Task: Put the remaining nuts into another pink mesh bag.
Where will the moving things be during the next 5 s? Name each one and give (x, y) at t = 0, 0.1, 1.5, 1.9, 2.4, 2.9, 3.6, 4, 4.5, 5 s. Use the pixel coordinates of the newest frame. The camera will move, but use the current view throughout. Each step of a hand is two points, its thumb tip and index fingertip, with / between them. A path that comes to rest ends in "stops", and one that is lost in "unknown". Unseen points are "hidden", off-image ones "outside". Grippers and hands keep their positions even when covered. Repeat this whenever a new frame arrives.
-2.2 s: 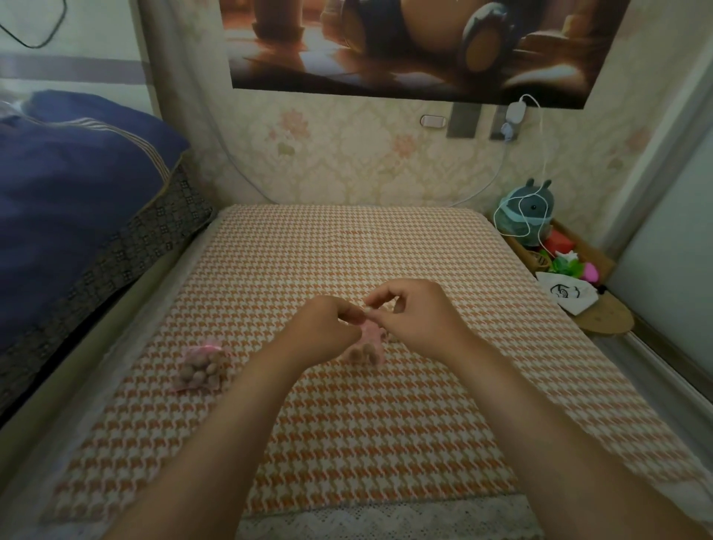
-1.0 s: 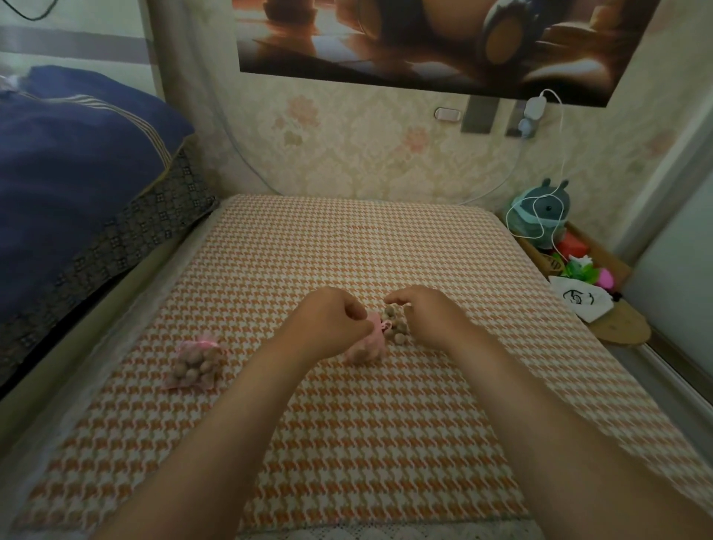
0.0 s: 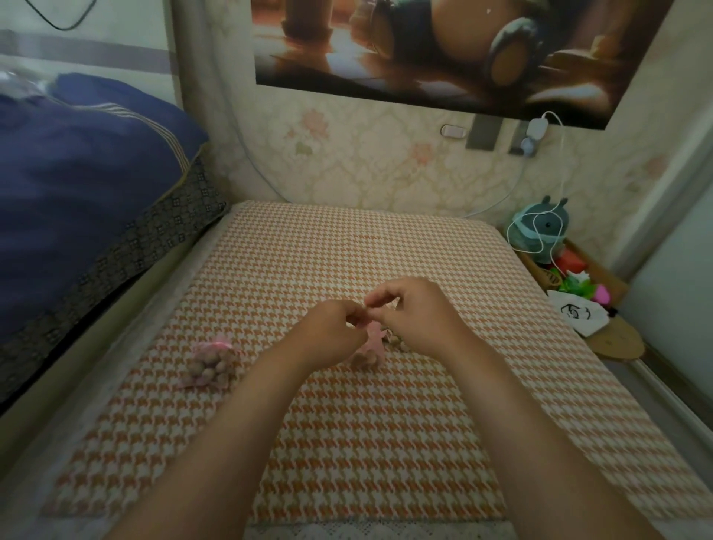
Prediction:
pink mesh bag of nuts: (369, 349) (368, 352) (408, 353) (412, 359) (411, 353) (378, 351) (374, 353) stops
left hand: (362, 327)/(371, 318) (362, 327)/(371, 319) (384, 327)/(387, 321) (422, 331)/(423, 326) (392, 332)/(405, 333) (366, 327)/(376, 323) (365, 326)/(377, 326) (362, 323)/(374, 318) (366, 323)/(374, 326) (363, 325)/(373, 318)
right hand: (367, 309)/(362, 301) (367, 319)/(362, 311) (414, 323)/(419, 344) (427, 327)/(414, 341) (424, 318)/(408, 316) (403, 348)/(399, 343) (369, 322)/(365, 316) (396, 326)/(377, 335) (403, 339)/(398, 333) (383, 305)/(381, 301)

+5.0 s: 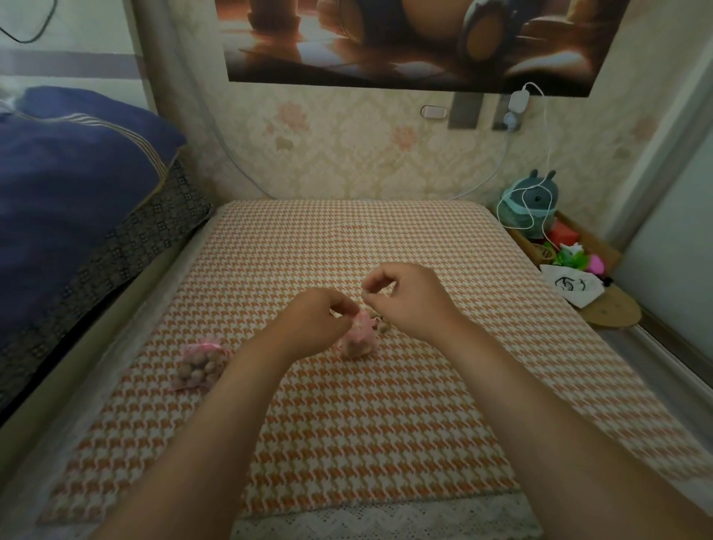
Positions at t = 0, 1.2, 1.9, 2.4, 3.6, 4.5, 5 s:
pink mesh bag of nuts: (359, 337) (361, 337) (356, 342) (358, 336) (399, 337) stops
left hand: (347, 314)/(358, 307) (349, 315)/(359, 305) (345, 316)/(360, 306) (349, 305)/(359, 297) (401, 290)/(401, 284) (380, 318)/(395, 310) (380, 308)/(380, 306)
right hand: (366, 293)/(364, 289) (381, 327)/(378, 326) (347, 311)/(345, 308) (368, 306)/(378, 326) (407, 304)/(399, 317) stops

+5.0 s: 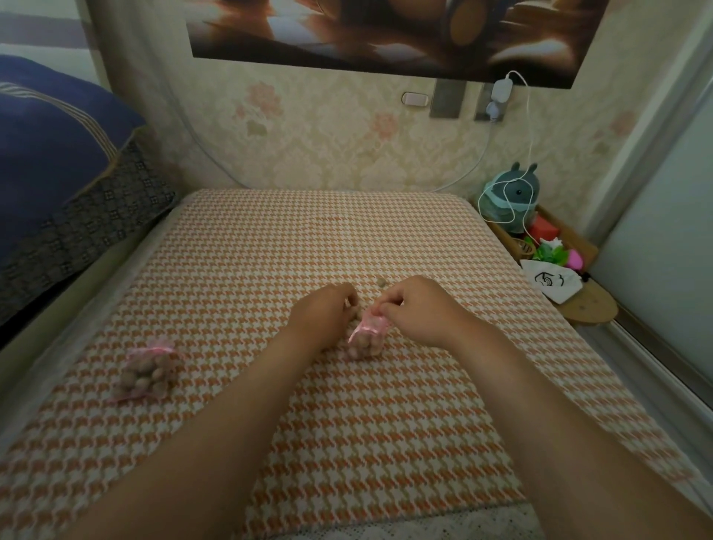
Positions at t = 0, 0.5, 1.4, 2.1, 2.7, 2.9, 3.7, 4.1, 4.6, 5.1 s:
pink mesh bag of nuts: (367, 337) (369, 338) (346, 325) (329, 326) (330, 324) (330, 323) (330, 324) (330, 325) (323, 338) (299, 390)
small round nut: (382, 282) (382, 282) hidden (337, 275) hidden hidden hidden hidden hidden hidden
left hand: (353, 306)/(354, 304) (363, 281)/(361, 284) (335, 302)/(345, 302) (323, 299)/(334, 296) (320, 297)/(332, 295) (319, 295)/(334, 295) (320, 296)/(333, 294) (324, 296)/(336, 295) (336, 356)/(336, 318) (315, 408)/(313, 382)
right hand: (380, 305)/(370, 315) (380, 304)/(368, 315) (381, 302)/(366, 294) (335, 276)/(335, 268) (374, 282)/(363, 278) (379, 294)/(368, 271) (326, 262)/(331, 260) (348, 294)/(329, 291) (335, 326)/(327, 324) (300, 380)/(288, 385)

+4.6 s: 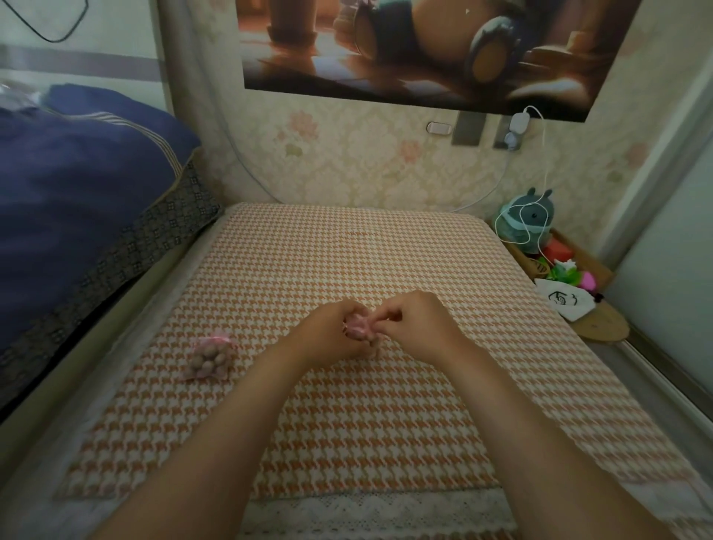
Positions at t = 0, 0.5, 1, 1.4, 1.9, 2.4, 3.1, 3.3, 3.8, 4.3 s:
pink mesh bag of nuts: (361, 335) (343, 376) (344, 374) (345, 375) (341, 360) (350, 352) (343, 363) (344, 370) (345, 380) (350, 382)
left hand: (372, 351)/(372, 319) (356, 392)/(355, 370) (345, 382)/(343, 354) (323, 365)/(321, 371) (297, 329)/(291, 359) (294, 330)/(300, 347) (314, 307)/(330, 331) (330, 315)/(339, 340) (351, 325)/(356, 352) (343, 337)/(353, 350)
right hand: (372, 325)/(365, 323) (345, 367)/(333, 372) (355, 362)/(347, 337) (367, 359)/(366, 361) (386, 347)/(388, 358) (398, 344)/(402, 354) (391, 326)/(383, 334) (381, 325)/(376, 335) (363, 325)/(352, 329) (342, 338)/(352, 344)

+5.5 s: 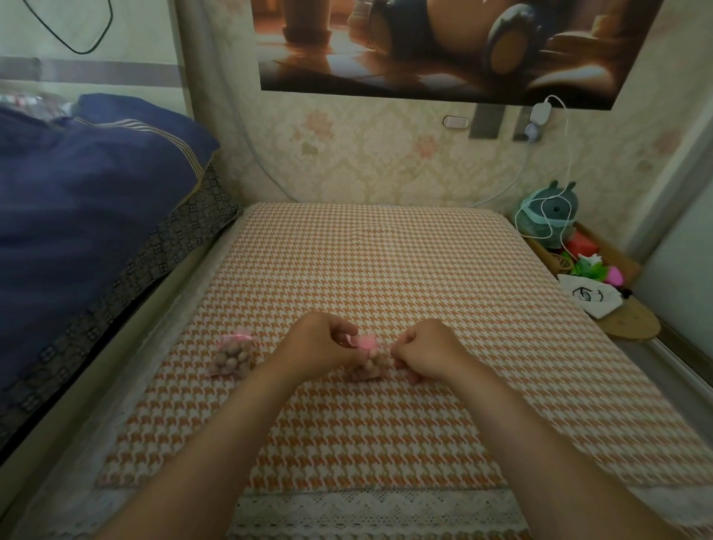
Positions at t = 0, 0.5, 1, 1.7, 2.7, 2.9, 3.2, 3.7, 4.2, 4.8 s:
pink mesh bag of nuts: (365, 360) (367, 355) (362, 356) (372, 352) (376, 353) (380, 355) (379, 356) (371, 356) (380, 358) (370, 353)
left hand: (368, 358)/(356, 335) (372, 343)/(348, 362) (356, 331)/(357, 346) (375, 330)/(365, 318) (364, 332)/(366, 323) (369, 332)/(371, 325) (368, 332)/(373, 328) (364, 333)/(361, 324) (377, 338)/(375, 339) (350, 337)/(350, 348)
right hand: (396, 348)/(395, 362) (366, 343)/(364, 344) (362, 343)/(360, 346) (376, 335)/(372, 333) (380, 321)/(372, 324) (376, 332)/(369, 328) (375, 326)/(371, 328) (376, 332)/(369, 348) (375, 334)/(367, 341) (384, 332)/(379, 335)

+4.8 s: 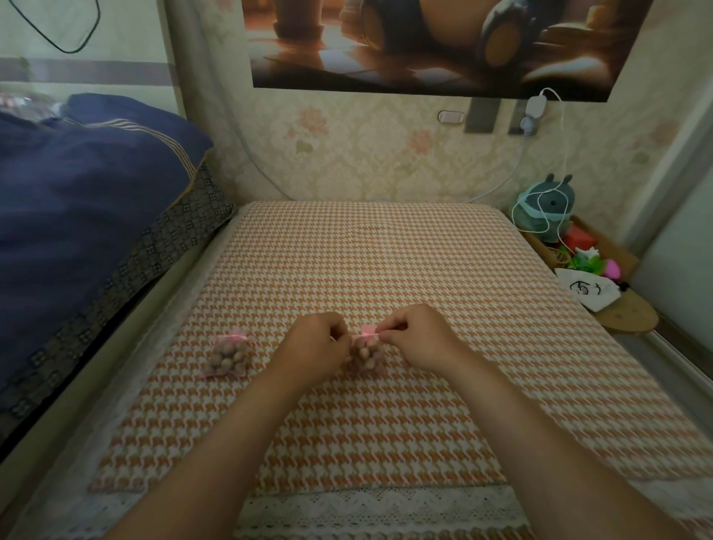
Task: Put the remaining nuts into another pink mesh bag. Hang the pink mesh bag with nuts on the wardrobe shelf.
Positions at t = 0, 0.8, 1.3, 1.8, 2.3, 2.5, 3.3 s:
pink mesh bag of nuts: (367, 351) (367, 337) (379, 341) (421, 351) (439, 326) (444, 298) outside
pink mesh bag of nuts: (228, 356) (228, 356) (317, 353) (374, 352) (385, 321) (406, 288) outside
left hand: (345, 336)/(346, 346) (289, 343)/(295, 315) (329, 356)/(329, 327) (388, 355)/(381, 316) (386, 336)/(389, 309) (408, 306)/(411, 282) outside
right hand: (381, 330)/(376, 333) (347, 352)/(359, 310) (365, 352)/(374, 331) (408, 359)/(416, 311) (430, 328)/(423, 308) (437, 296)/(432, 279) outside

